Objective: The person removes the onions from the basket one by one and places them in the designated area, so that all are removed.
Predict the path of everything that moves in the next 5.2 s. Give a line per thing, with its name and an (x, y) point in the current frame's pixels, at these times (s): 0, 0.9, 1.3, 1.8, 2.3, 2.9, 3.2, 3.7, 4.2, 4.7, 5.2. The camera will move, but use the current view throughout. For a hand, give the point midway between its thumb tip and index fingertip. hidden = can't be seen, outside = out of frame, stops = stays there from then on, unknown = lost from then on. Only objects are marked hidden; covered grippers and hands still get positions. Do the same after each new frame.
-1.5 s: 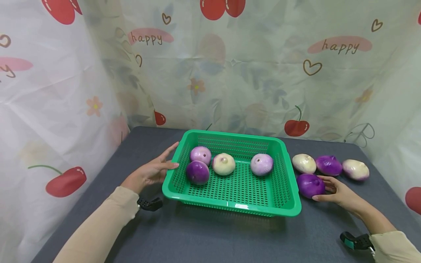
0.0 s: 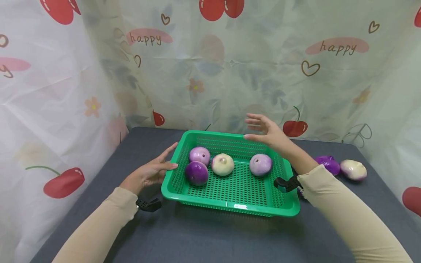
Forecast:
white and purple onion: (222, 164) (222, 164) (223, 164) (223, 156) (244, 130) (308, 127) (329, 139) (344, 165) (341, 183) (338, 186) (337, 187)
right hand: (245, 126) (221, 154) (220, 162) (220, 155) (243, 130) (304, 126) (324, 137) (337, 159) (335, 177) (331, 181) (331, 180)

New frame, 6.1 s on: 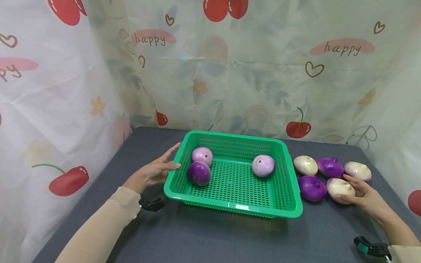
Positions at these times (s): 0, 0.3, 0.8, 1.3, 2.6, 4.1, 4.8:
purple onion with pale base: (263, 166) (263, 166) (263, 166) (263, 166) (247, 173) (290, 128) (361, 153)
right hand: (336, 180) (337, 168) (316, 128) (267, 121) (241, 164) (285, 127) (353, 149)

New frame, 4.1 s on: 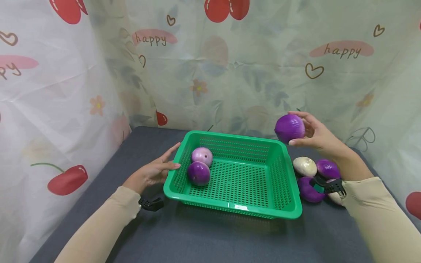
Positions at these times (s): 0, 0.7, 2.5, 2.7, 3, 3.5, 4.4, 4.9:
purple onion with pale base: (289, 129) (360, 155) hidden (367, 195) stops
right hand: (285, 128) (352, 150) unknown

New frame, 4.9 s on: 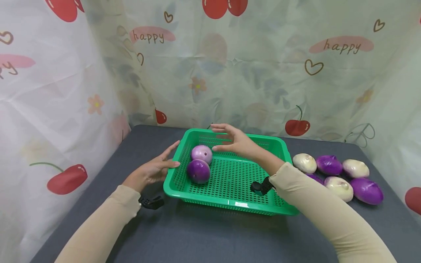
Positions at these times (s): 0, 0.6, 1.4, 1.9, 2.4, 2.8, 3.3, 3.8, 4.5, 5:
white onion with dark purple base: (198, 172) (198, 173) (198, 175) (224, 138) (282, 134) (322, 149) (331, 179) (322, 206) (317, 215) (315, 215)
right hand: (213, 137) (197, 167) (197, 171) (223, 136) (281, 132) (316, 144) (324, 175) (314, 199) (308, 207) (308, 205)

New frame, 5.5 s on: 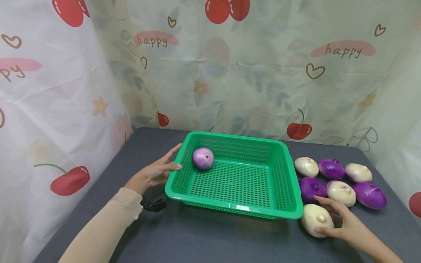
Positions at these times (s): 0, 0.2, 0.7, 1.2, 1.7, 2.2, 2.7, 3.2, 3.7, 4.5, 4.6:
purple onion with pale base: (203, 159) (203, 159) (203, 159) (203, 159) (203, 159) (203, 159) (201, 164) (218, 142) (271, 126) (347, 167) (351, 174)
right hand: (312, 209) (313, 206) (314, 171) (265, 130) (211, 139) (201, 152) (200, 162) (217, 141) (270, 127) (344, 166) (347, 172)

